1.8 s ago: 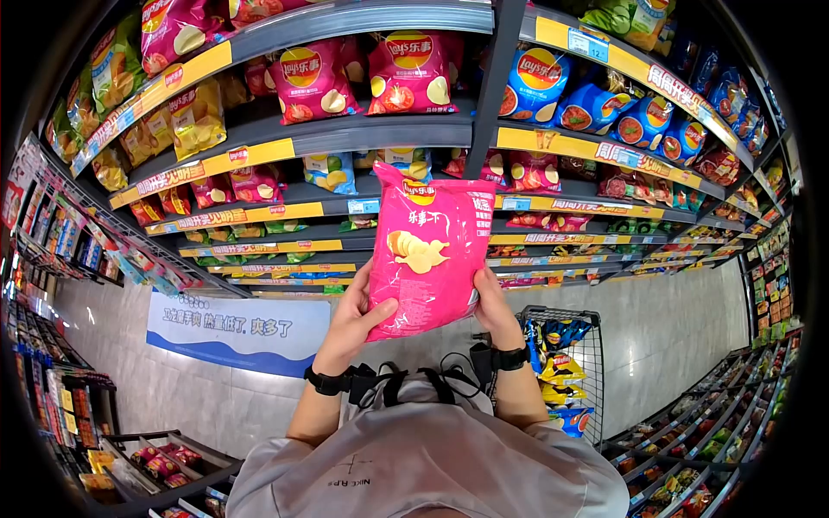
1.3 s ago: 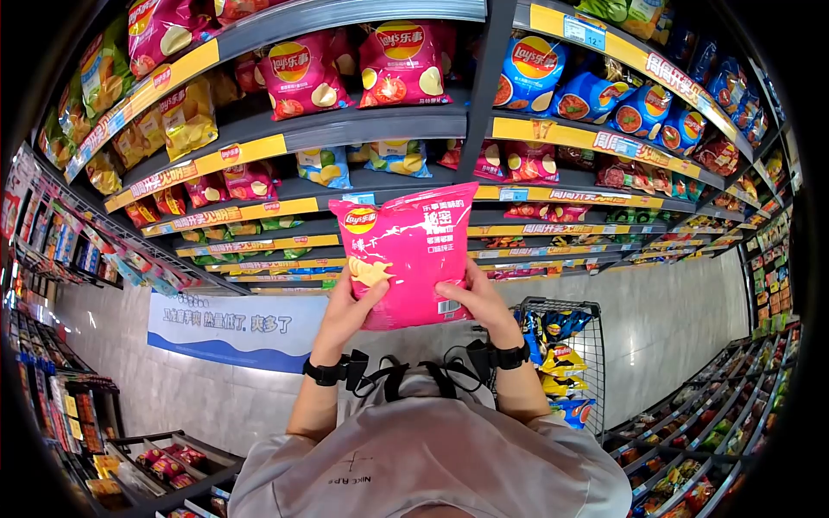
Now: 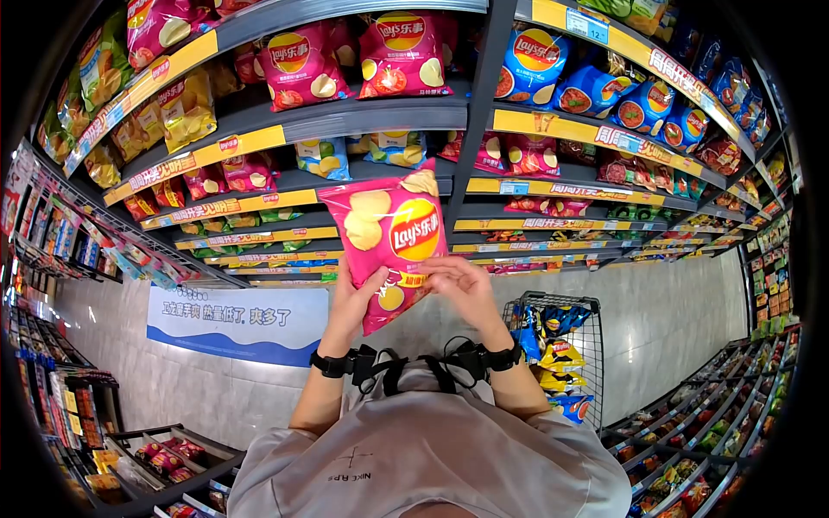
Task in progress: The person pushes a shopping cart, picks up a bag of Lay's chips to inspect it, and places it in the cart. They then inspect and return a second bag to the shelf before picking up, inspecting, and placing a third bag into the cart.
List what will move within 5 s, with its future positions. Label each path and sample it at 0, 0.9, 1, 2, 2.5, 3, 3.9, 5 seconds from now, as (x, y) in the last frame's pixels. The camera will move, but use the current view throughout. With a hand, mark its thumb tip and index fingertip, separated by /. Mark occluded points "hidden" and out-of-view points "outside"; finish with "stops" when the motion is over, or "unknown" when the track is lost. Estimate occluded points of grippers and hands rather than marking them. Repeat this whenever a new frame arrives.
pink Lay's chip bag: (391, 243) (411, 267) (410, 264) (403, 259) (413, 278) (416, 264) (409, 231) outside
left hand: (384, 264)/(366, 241) (386, 280)/(382, 262) (388, 285)/(380, 262) (372, 264)/(356, 240) (343, 257)/(370, 256) (333, 253)/(379, 266) (380, 259)/(361, 230) outside
right hand: (433, 279)/(430, 257) (438, 277)/(444, 247) (440, 280)/(447, 246) (448, 271)/(447, 243) (484, 237)/(451, 246) (496, 237)/(453, 257) (449, 256)/(460, 218) outside

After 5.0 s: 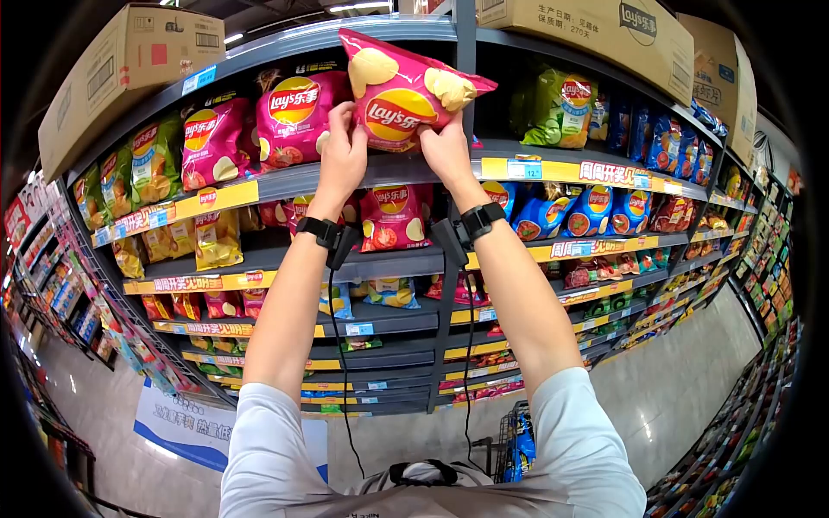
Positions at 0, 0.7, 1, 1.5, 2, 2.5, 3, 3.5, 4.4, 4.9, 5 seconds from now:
pink Lay's chip bag: (404, 96) (392, 94) (381, 97) (385, 96) (389, 103) stops
wire shopping cart: (516, 443) (516, 443) (516, 443) (516, 443) (516, 443) (516, 443) (516, 443) (610, 505) (652, 442) (667, 428) (673, 422)
left hand: (363, 119)/(354, 100) (368, 112)/(345, 99) (362, 120)/(342, 111) (370, 118)/(359, 105) (371, 196)/(359, 168) (457, 395)/(460, 385) (506, 485)/(513, 477) (503, 507)/(522, 499) (581, 473)/(594, 472) (598, 464)/(605, 459) (606, 459)/(610, 456)
right hand: (422, 117)/(443, 98) (410, 92)/(429, 98) (405, 87)/(425, 97) (391, 121)/(421, 85) (392, 210)/(420, 167) (479, 422)/(489, 414) (548, 507)/(552, 508) outside (592, 509)/(591, 508) (628, 487)/(626, 491) (638, 480)/(636, 484)

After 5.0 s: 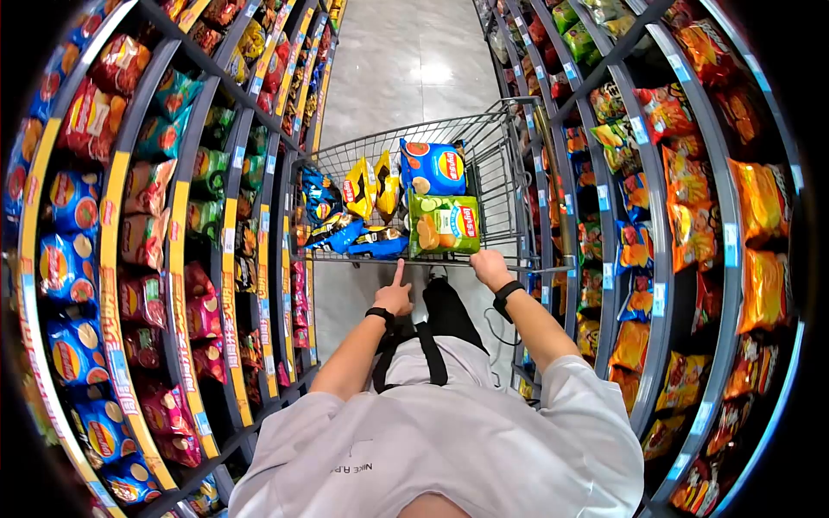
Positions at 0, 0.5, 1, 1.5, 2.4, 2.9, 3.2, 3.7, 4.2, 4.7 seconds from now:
green Lay's chip bag: (444, 224) (431, 221) (424, 229) (372, 214) (263, 280) (219, 349) (212, 340) (210, 339) (228, 348) (230, 335)
wire shopping cart: (417, 197) (426, 135) (242, 300) stops
left hand: (409, 303)/(410, 282) (405, 230)/(401, 225) (432, 197)/(422, 200) (358, 193)/(352, 188) (216, 418)/(207, 397) (210, 461)/(199, 449) (216, 455)/(188, 444) (197, 451)/(181, 449) (211, 462)/(193, 439) (204, 455)/(193, 446)
right hand: (474, 258)/(478, 262) (459, 205)/(469, 214) (442, 197)/(444, 199) (426, 196)/(424, 209) (216, 348)/(210, 338) (199, 422)/(178, 397) (194, 412)/(170, 386) (180, 383)/(170, 375) (183, 412)/(168, 398) (195, 393)/(187, 385)

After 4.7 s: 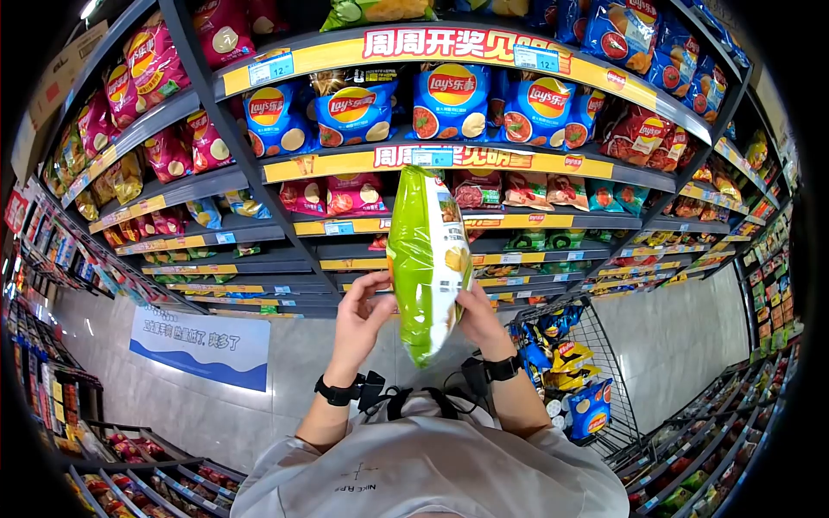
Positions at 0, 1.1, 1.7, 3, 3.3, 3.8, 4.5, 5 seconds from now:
green Lay's chip bag: (427, 263) (421, 272) (432, 247) (417, 268) (414, 263) (422, 280) (424, 276) (413, 276)
left hand: (392, 297)/(386, 270) (393, 298)/(389, 275) (408, 308)/(400, 276) (387, 287)/(379, 270) (389, 287)/(371, 266) (386, 306)/(375, 277) (360, 290)/(376, 278) (334, 274)/(365, 270)
right hand: (454, 287)/(446, 265) (452, 293)/(444, 274) (443, 288)/(450, 252) (453, 278)/(455, 256) (457, 283)/(459, 256) (461, 296)/(465, 260) (469, 279)/(473, 262) (485, 278)/(459, 264)

